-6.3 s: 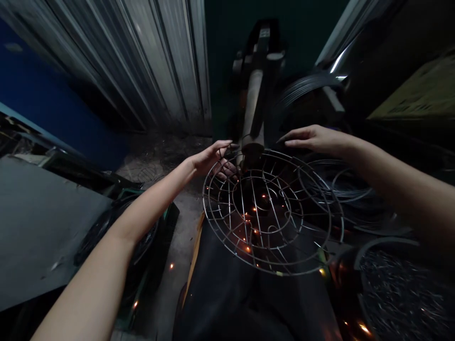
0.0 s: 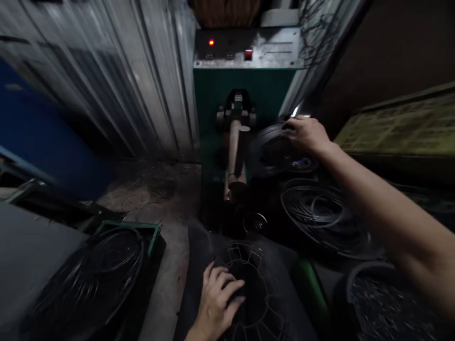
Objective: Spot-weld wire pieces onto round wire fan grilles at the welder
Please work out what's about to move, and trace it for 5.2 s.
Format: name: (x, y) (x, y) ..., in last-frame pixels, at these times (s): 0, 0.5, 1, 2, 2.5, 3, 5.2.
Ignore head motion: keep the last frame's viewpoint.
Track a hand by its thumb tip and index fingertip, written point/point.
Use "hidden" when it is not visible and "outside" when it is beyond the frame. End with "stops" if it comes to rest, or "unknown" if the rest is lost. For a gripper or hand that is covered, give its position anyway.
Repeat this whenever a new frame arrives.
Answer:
round wire basket frame with radial spokes: (249, 294) (245, 302) (240, 313) (249, 293) (249, 295) (250, 290) (248, 278)
large plain wire ring: (274, 150) hidden hidden (253, 295) (251, 297) (247, 289) (248, 279)

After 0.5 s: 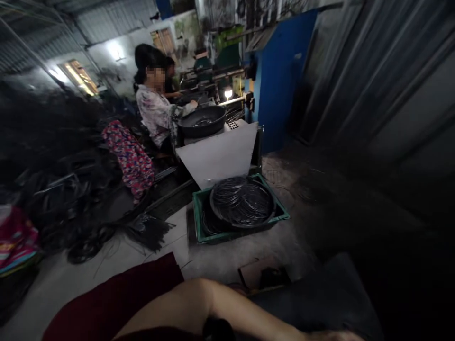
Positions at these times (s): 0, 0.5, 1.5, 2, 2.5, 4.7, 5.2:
round wire grille with parallel bars: hidden hidden hidden hidden hidden (230, 191) outside

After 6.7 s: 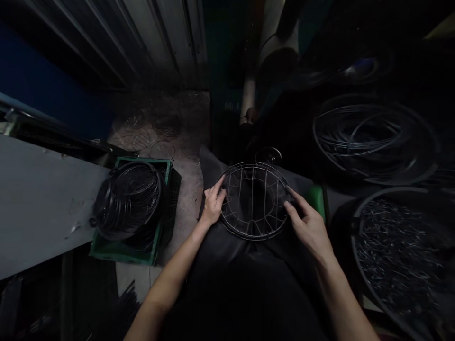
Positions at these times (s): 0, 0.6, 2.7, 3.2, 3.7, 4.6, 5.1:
round wire basket frame with radial spokes: (255, 201) (249, 181) hidden hidden (251, 183) (239, 181) (247, 183)
large plain wire ring: (255, 202) (249, 179) hidden hidden (250, 180) (240, 178) (247, 180)
round wire grille with parallel bars: (255, 201) (253, 189) hidden hidden (254, 198) (258, 190) (260, 194)
left hand: (224, 190)/(224, 177) (218, 201)/(222, 188) (107, 245)/(149, 195) (141, 231)/(156, 222) (228, 210)/(216, 168) (239, 194)/(232, 164) unknown

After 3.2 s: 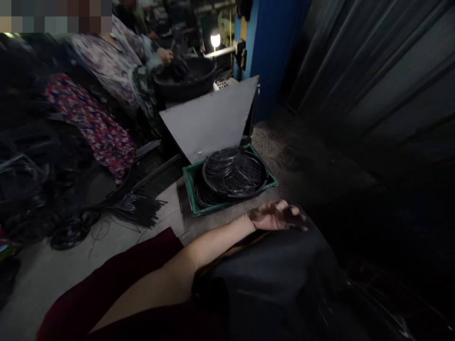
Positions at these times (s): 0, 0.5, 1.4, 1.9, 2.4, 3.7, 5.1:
round wire basket frame with radial spokes: hidden (410, 331) (401, 327) (410, 337) outside outside outside
large plain wire ring: hidden (414, 329) (407, 327) (416, 336) outside outside outside
round wire grille with parallel bars: hidden (405, 333) (394, 327) (404, 337) outside outside outside
left hand: (279, 208)/(281, 213) (376, 301)/(405, 260) (363, 293)/(400, 271) unknown

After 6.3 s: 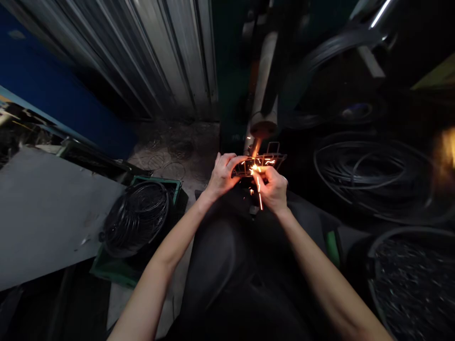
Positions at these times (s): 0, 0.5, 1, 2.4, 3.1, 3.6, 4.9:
round wire basket frame with radial spokes: (257, 166) (257, 180) (266, 213) (264, 197) (266, 195) (267, 200) (267, 194)
large plain wire ring: (257, 163) (258, 176) (267, 210) (264, 194) (266, 192) (267, 196) (267, 191)
round wire grille with parallel bars: (257, 168) (257, 182) (265, 216) (263, 200) (266, 198) (267, 202) (266, 196)
small bent wire piece: hidden hidden hidden (296, 231) (312, 248) (315, 254) (278, 191)
left hand: (240, 173)/(245, 158) (242, 188)/(251, 169) (247, 222)/(247, 192) (243, 205)/(253, 184) (246, 203)/(253, 183) (250, 208)/(254, 185) (244, 200)/(257, 181)
right hand: (255, 173)/(254, 172) (386, 235)/(380, 236) (392, 265)/(410, 279) (292, 233)/(294, 233) (312, 253)/(311, 246) (311, 252)/(317, 252) (278, 197)/(279, 196)

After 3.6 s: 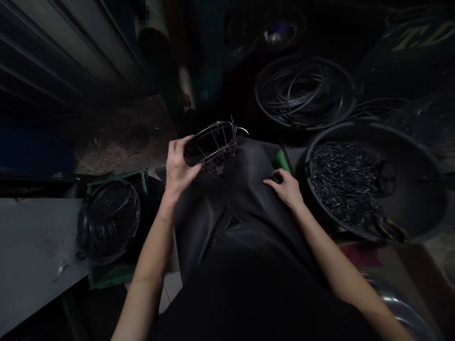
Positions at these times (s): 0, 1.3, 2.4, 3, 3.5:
round wire basket frame with radial spokes: (212, 147) (209, 142) (195, 125) (194, 115) (192, 113)
large plain wire ring: (210, 143) (208, 138) (194, 122) (193, 113) (191, 111)
round wire grille with parallel bars: (213, 150) (210, 144) (196, 127) (195, 117) (193, 115)
small bent wire piece: (269, 178) (217, 134) (193, 126) (188, 118) (187, 117)
left hand: (201, 161)/(193, 137) (195, 157)/(196, 132) (182, 145)/(181, 123) (184, 139)/(182, 119) (184, 134)/(179, 115)
right hand: (265, 178)/(270, 176) (217, 139)/(220, 140) (193, 128)/(194, 129) (189, 123)/(191, 124) (189, 120)/(189, 120)

